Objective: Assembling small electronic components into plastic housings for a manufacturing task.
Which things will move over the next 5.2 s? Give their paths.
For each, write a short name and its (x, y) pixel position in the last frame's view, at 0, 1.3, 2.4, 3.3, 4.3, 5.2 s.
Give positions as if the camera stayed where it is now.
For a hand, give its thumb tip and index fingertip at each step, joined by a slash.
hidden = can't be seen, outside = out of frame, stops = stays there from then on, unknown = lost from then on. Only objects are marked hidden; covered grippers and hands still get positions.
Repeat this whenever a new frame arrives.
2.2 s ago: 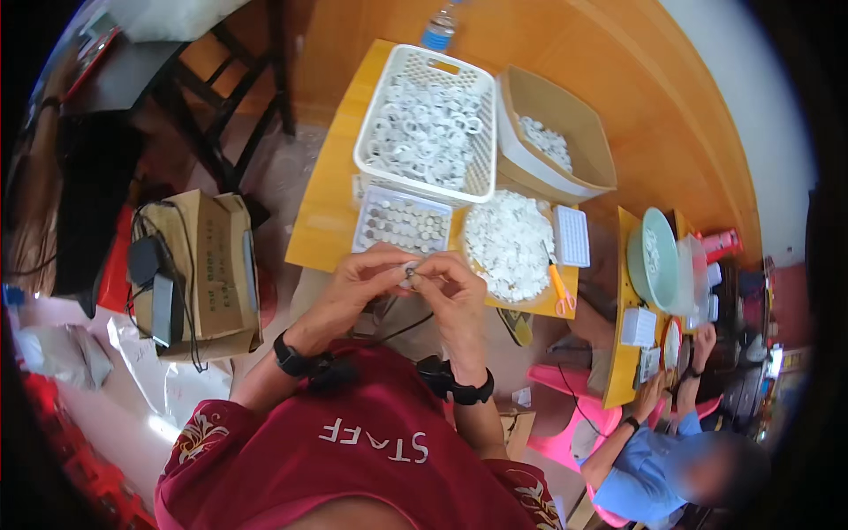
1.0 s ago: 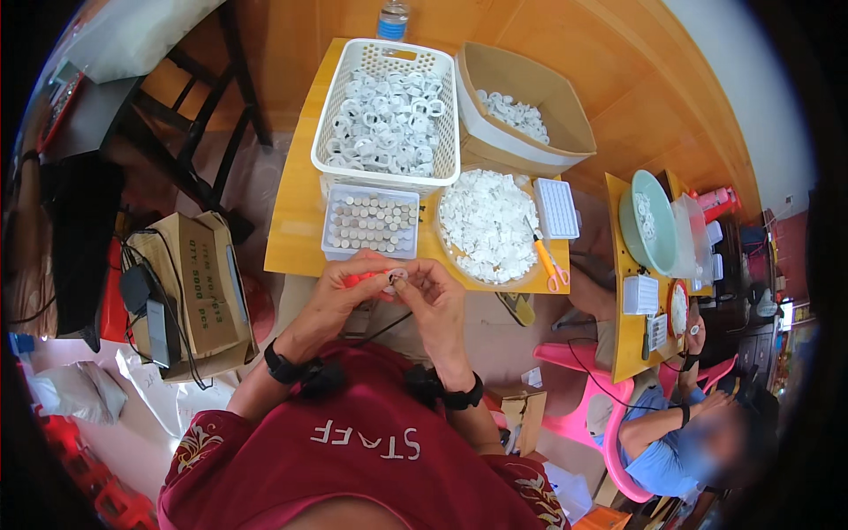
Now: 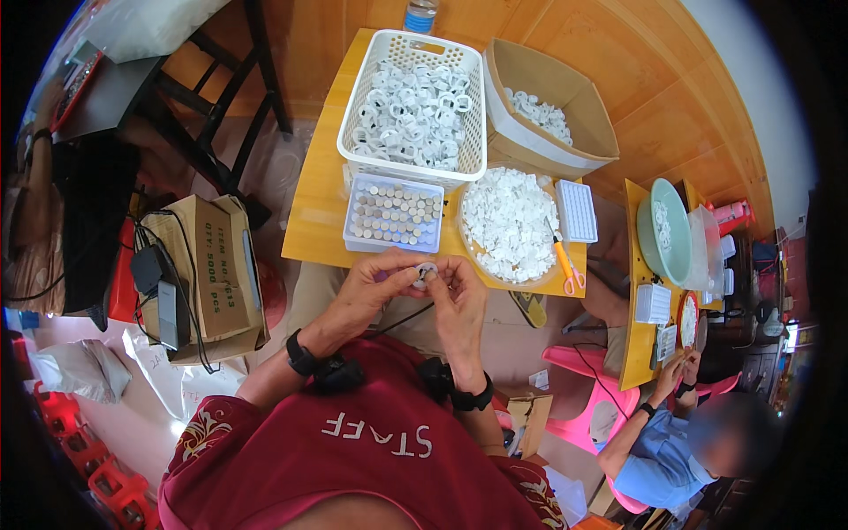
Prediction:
right hand: (430, 273)/(432, 268) (416, 284)/(420, 280) (500, 248)/(504, 236) (494, 249)/(499, 237) (505, 240)/(511, 227) (513, 253)/(516, 234)

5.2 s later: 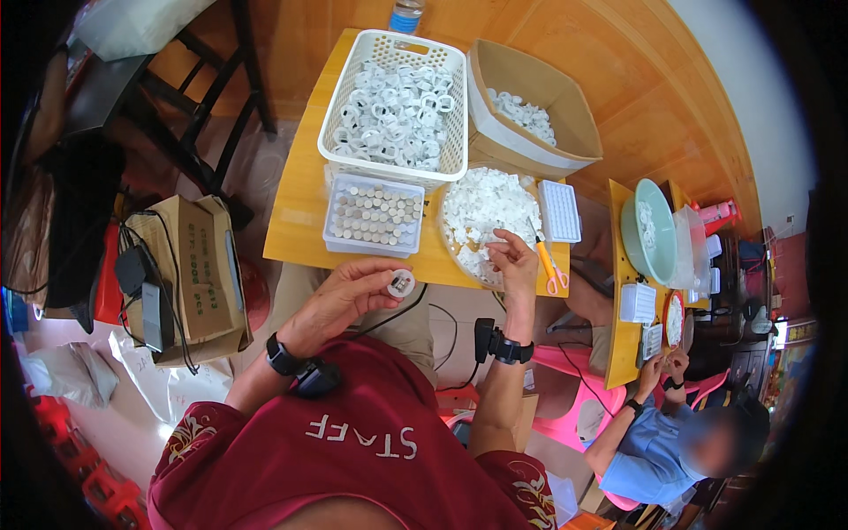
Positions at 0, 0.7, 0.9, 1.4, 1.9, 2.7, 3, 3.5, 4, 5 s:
round white plastic housing: (400, 282) (335, 274) (323, 277) (329, 280) (339, 281) (343, 289) (347, 290) (352, 288) (358, 283) hidden
small white plastic cover: (493, 252) (367, 278) (327, 279) (329, 284) (341, 282) hidden hidden hidden (358, 286) hidden
left hand: (387, 273)/(404, 268) (320, 267)/(342, 256) (312, 272)/(332, 258) (318, 276)/(338, 260) (334, 280)/(344, 270) (341, 290)/(346, 282) (346, 290)/(352, 284) (350, 286)/(355, 280) (348, 279)/(360, 268) unknown
right hand: (489, 252)/(492, 233) (375, 276)/(371, 266) (337, 280)/(338, 271) (344, 283)/(340, 274) (353, 285)/(358, 279) (349, 292)/(355, 290) (354, 290)/(360, 288) (358, 288)/(364, 286) (366, 286)/(373, 276) (507, 208)/(512, 195)

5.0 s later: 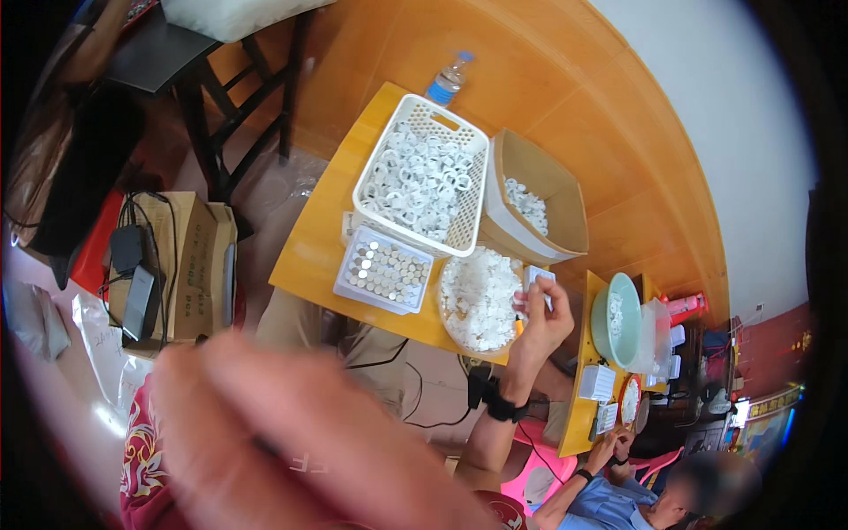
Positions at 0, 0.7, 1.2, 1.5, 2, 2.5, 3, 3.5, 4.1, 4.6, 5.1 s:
left hand: (224, 455)/(275, 449) outside outside outside (219, 441)/(230, 431) (224, 388)/(233, 385) (230, 388)/(238, 385) unknown
right hand: (538, 291)/(541, 282) (396, 399)/(397, 395) (364, 418)/(364, 415) (343, 431)/(346, 428) (312, 446)/(317, 441) (304, 448)/(309, 443) (313, 449)/(317, 444) (317, 445)/(320, 441) (319, 444)/(319, 441) (335, 436)/(335, 432) (330, 424)/(330, 421)

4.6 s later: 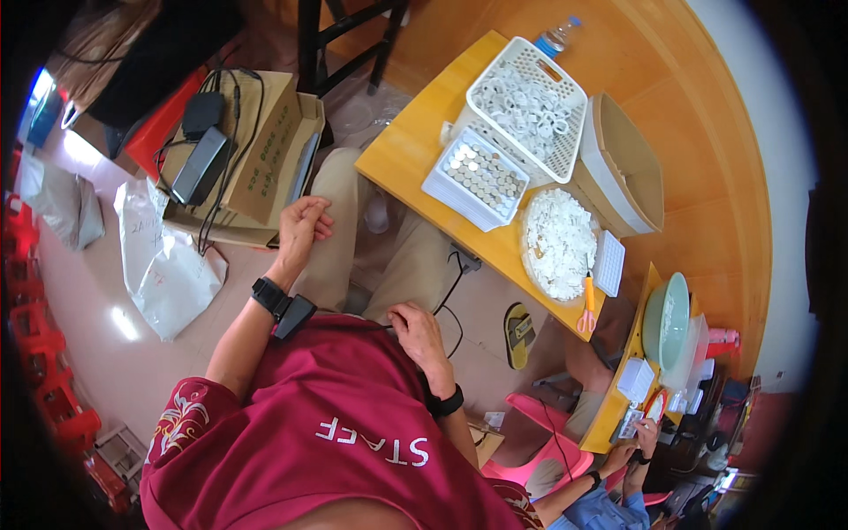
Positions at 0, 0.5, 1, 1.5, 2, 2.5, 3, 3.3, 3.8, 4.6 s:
round white plastic housing: hidden hidden hidden hidden hidden hidden hidden hidden (501, 142) (485, 177)
left hand: (321, 201)/(330, 202) (318, 188)/(328, 189) (339, 192)/(347, 194) (350, 220)/(357, 221) (368, 231)/(373, 232) (381, 235)/(386, 237) (446, 225)/(450, 226) (444, 217)/(445, 220) (462, 133)/(480, 147) (476, 163)/(485, 165)
right hand: (393, 312)/(393, 310) (391, 296)/(390, 294) (441, 289)/(444, 279) (539, 266)/(537, 259) (590, 241)/(586, 237) (570, 146)/(575, 141) (579, 142)/(577, 139) (578, 138)/(576, 136) (516, 156)/(517, 142) (473, 191)/(494, 163)

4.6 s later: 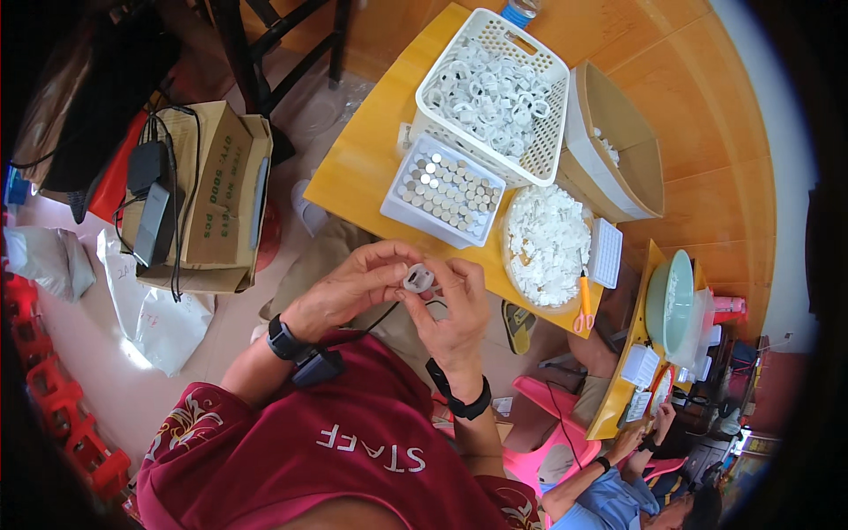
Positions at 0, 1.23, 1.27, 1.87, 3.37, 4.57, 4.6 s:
round white plastic housing: (419, 278) (423, 232) (425, 232) (432, 243) (408, 236) (399, 236) (398, 236)
left hand: (402, 267)/(420, 257) (411, 216)/(429, 217) (413, 216)/(432, 217) (426, 232)/(439, 229) (395, 222)/(412, 221) (385, 223)/(402, 222) (385, 223)/(402, 222)
right hand: (407, 294)/(428, 259) (458, 239)/(461, 229) (453, 242)/(457, 231) (441, 253)/(447, 243) (460, 211)/(463, 203) (456, 205)/(463, 200) (457, 205)/(463, 200)

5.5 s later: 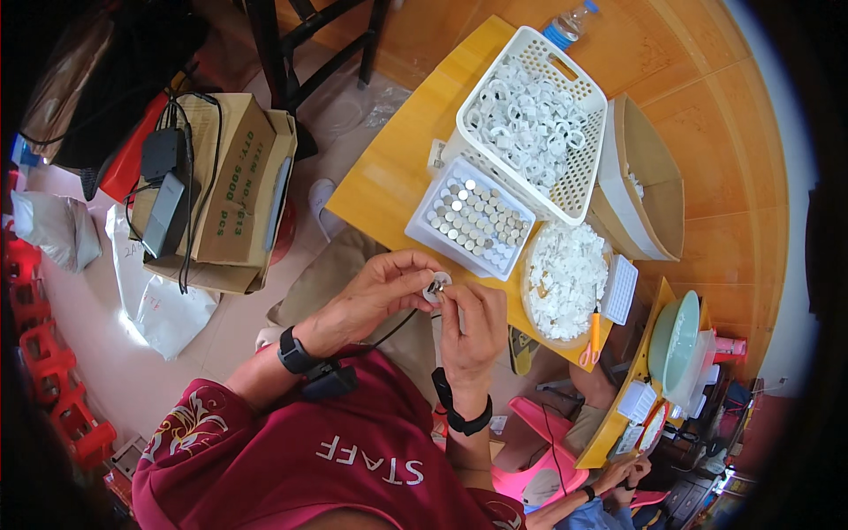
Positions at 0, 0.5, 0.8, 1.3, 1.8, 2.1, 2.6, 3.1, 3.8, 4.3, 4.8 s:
round white plastic housing: (436, 286) (426, 289) (445, 293) (495, 303) (510, 316) (514, 320) (512, 321) (485, 313) (455, 327) stops
small white plastic cover: hidden hidden hidden hidden hidden hidden hidden (547, 300) (480, 317) (477, 322) (474, 325)
left hand: (427, 275)/(442, 271) (420, 278)/(433, 275) (438, 286)/(451, 278) (496, 297)/(504, 292) (512, 313)/(517, 309) (509, 310)/(515, 312) (510, 309)/(515, 311) (483, 300)/(489, 303) (447, 308)/(466, 316) stops
right hand: (445, 295)/(453, 288) (436, 299)/(443, 291) (451, 303)/(459, 291) (500, 310)/(508, 302) (507, 318)/(519, 315) (568, 302)/(572, 294) (575, 291)/(578, 282) (556, 302)/(557, 289) (490, 317)/(483, 309) (481, 319)/(480, 313) (480, 324)/(475, 314)

